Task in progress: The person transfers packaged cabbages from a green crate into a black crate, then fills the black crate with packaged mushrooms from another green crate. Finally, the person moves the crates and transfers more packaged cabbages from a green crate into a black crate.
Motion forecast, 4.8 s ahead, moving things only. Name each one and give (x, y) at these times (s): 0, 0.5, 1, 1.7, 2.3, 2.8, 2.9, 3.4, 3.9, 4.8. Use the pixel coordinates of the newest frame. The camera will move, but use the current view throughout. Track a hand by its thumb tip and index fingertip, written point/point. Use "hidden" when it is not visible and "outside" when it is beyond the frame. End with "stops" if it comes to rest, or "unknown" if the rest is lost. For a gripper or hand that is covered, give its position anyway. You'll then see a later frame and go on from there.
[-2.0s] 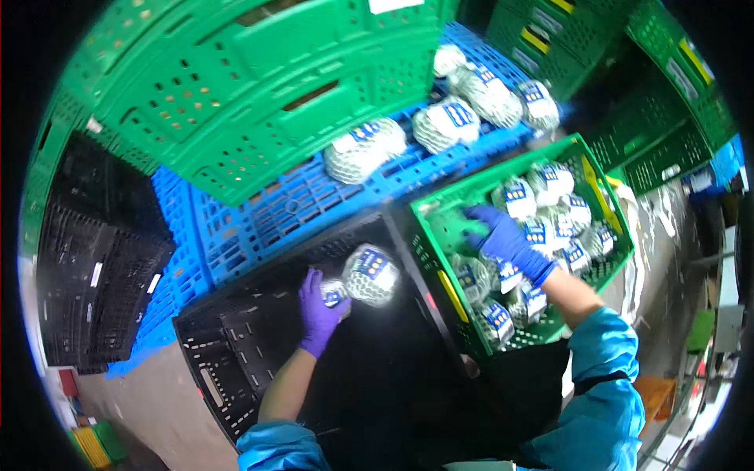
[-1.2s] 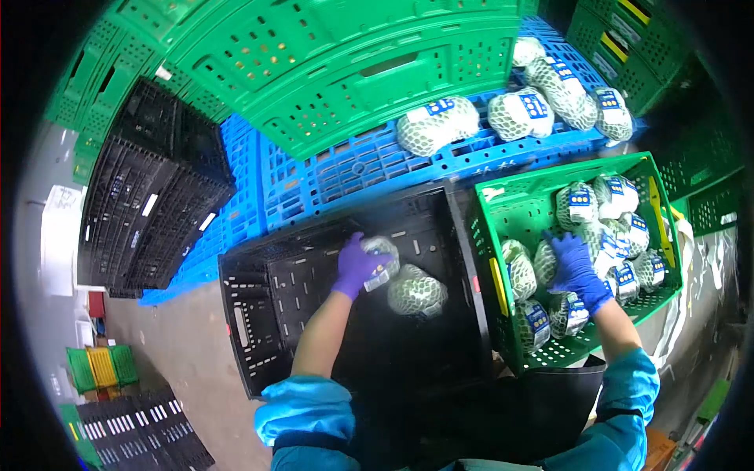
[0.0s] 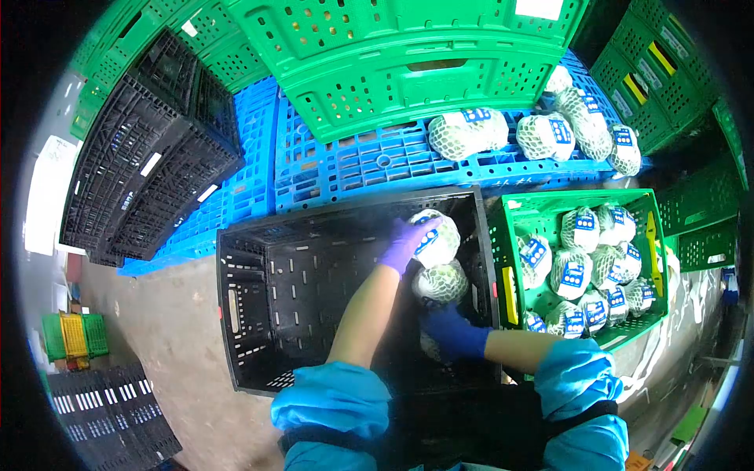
net-wrapped cabbage: (531, 260) (531, 260) (531, 260) (531, 260) (531, 260) (531, 260) (531, 260) (531, 260) (532, 255) (400, 251)
left hand: (437, 222)/(421, 225) (443, 227)/(436, 221) (446, 291)/(437, 279) (449, 291)/(438, 270) (440, 295)/(433, 266) (431, 286)/(412, 257) (438, 286)/(413, 250) (439, 291)/(417, 250) (442, 286)/(424, 244) (419, 297)/(411, 285)
right hand: (438, 343)/(433, 332) (440, 343)/(434, 328) (434, 344)/(434, 340) (436, 342)/(429, 339) (436, 345)/(424, 335) (447, 353)/(421, 335) (445, 354)/(418, 333) (464, 334)/(449, 319) (520, 273)/(543, 228) (383, 252)/(397, 235)

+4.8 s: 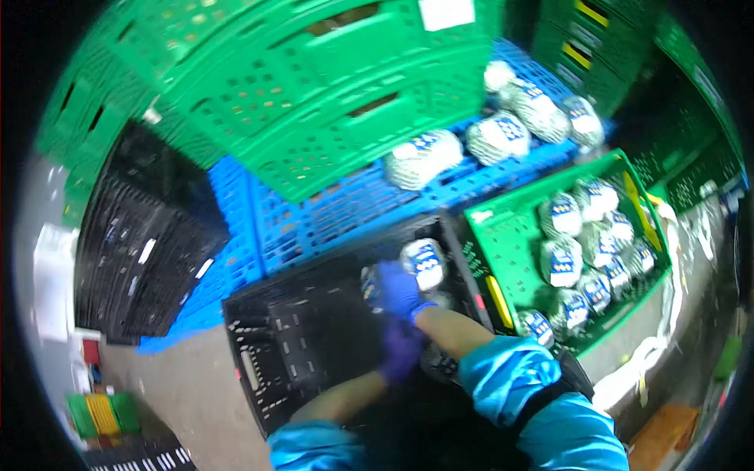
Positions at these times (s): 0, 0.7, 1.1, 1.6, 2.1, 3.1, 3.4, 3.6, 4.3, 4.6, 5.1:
net-wrapped cabbage: (561, 260) (561, 259) (507, 267) (389, 344) (395, 337) (395, 334) (389, 338) (388, 344) (388, 336) stops
net-wrapped cabbage: (561, 215) (561, 215) (561, 215) (561, 215) (561, 214) (553, 244) (421, 276) (332, 307) (350, 297) (342, 302) (347, 299)
net-wrapped cabbage: (595, 199) (595, 199) (595, 199) (595, 199) (595, 199) (595, 199) (595, 199) (595, 199) (595, 199) (592, 199) (589, 218)
left hand: (415, 324)/(405, 315) (390, 296)/(360, 275) (366, 293)/(365, 286) (373, 322)/(372, 316) (401, 332)/(375, 301) (401, 334)/(371, 300) (387, 337)/(367, 308) (375, 338)/(371, 320) (364, 334)/(362, 317) (348, 327)/(333, 312) (356, 320)/(333, 305)
right hand: (368, 292)/(377, 273) (553, 259)/(580, 229) (529, 265)/(524, 235) (389, 327)/(396, 313) (552, 214)/(575, 194) (565, 232)/(557, 227) (435, 269)/(420, 248) (322, 305)/(328, 281) (510, 160)/(510, 153) (581, 169)/(605, 167) (600, 220)/(600, 208)

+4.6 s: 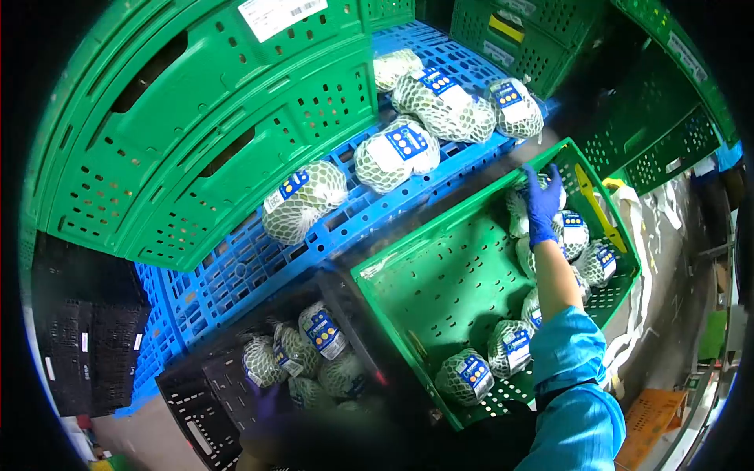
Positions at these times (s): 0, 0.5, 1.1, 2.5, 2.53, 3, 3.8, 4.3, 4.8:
net-wrapped cabbage: (534, 201) (531, 226) (232, 387) (234, 378) stops
net-wrapped cabbage: (530, 257) hidden hidden (401, 307) (355, 330) (194, 422) (207, 387) stops
net-wrapped cabbage: (465, 377) (465, 377) (465, 377) (465, 377) (465, 377) (465, 377) (473, 365) (263, 431) (273, 425)
left hand: (274, 386)/(257, 372) (274, 386)/(251, 371) (213, 400)/(210, 389) (362, 421)/(322, 335) (332, 416)/(301, 339) (178, 425)/(186, 407) (204, 398)/(209, 399) (252, 434)/(252, 406) (249, 394)/(255, 392)
right hand: (515, 174)/(548, 165) (544, 238)/(543, 221) (222, 423)/(209, 392) (425, 400)/(442, 279) (388, 430)/(385, 321) (421, 345)/(415, 316) (467, 370)/(464, 333) (269, 447)/(266, 387) (298, 455)/(270, 418)

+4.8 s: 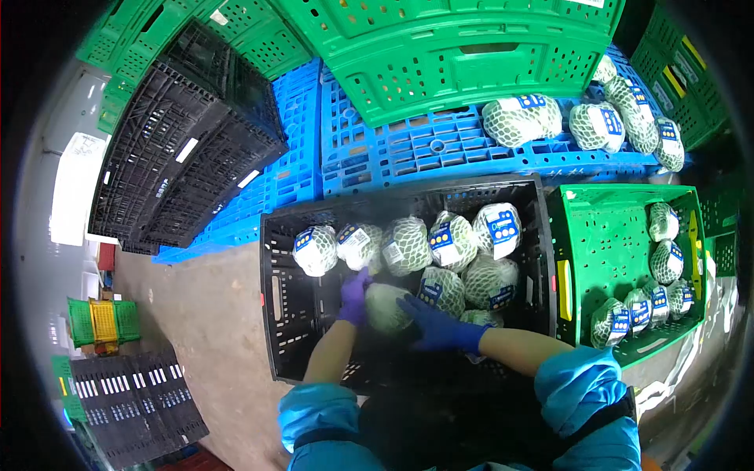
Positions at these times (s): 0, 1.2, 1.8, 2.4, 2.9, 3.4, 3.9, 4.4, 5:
net-wrapped cabbage: (388, 309) (393, 294) (394, 295) (392, 294) (394, 301) (395, 295) stops
net-wrapped cabbage: (610, 323) (616, 322) (620, 317) (407, 354) (421, 346) (417, 346) (427, 346) (439, 340) (443, 343)
left hand: (364, 271)/(367, 273) (381, 299)/(385, 293) (389, 302)/(390, 289) (387, 300)/(386, 288) (415, 328)/(387, 307) (414, 322)/(373, 303) (403, 307)/(383, 289) (393, 308)/(388, 297) (391, 308)/(385, 299)
right hand: (409, 347)/(401, 296) (599, 341)/(624, 296) (622, 319)/(630, 290) (404, 356)/(405, 334) (435, 361)/(436, 324) (429, 356)/(402, 334) (433, 360)/(421, 335) (455, 355)/(451, 337) (632, 301)/(652, 278)

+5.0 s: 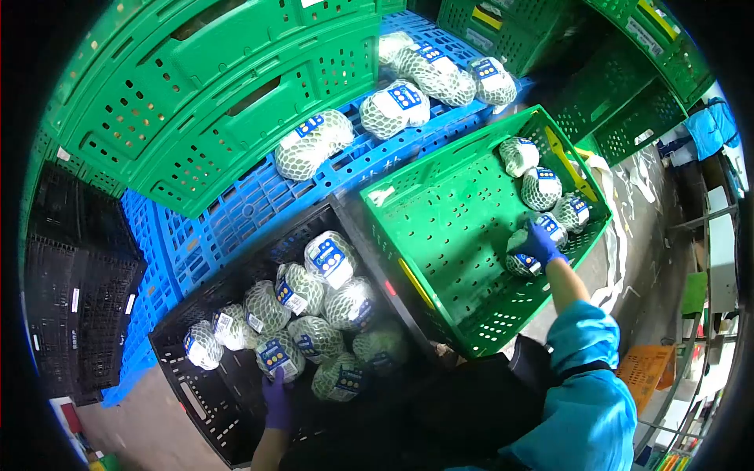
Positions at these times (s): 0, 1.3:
net-wrapped cabbage: (279, 356) (264, 364)
net-wrapped cabbage: (527, 252) (290, 416)
left hand: (280, 370)/(274, 363) (239, 371)/(262, 367)
right hand: (512, 247)/(524, 214) (264, 411)/(278, 406)

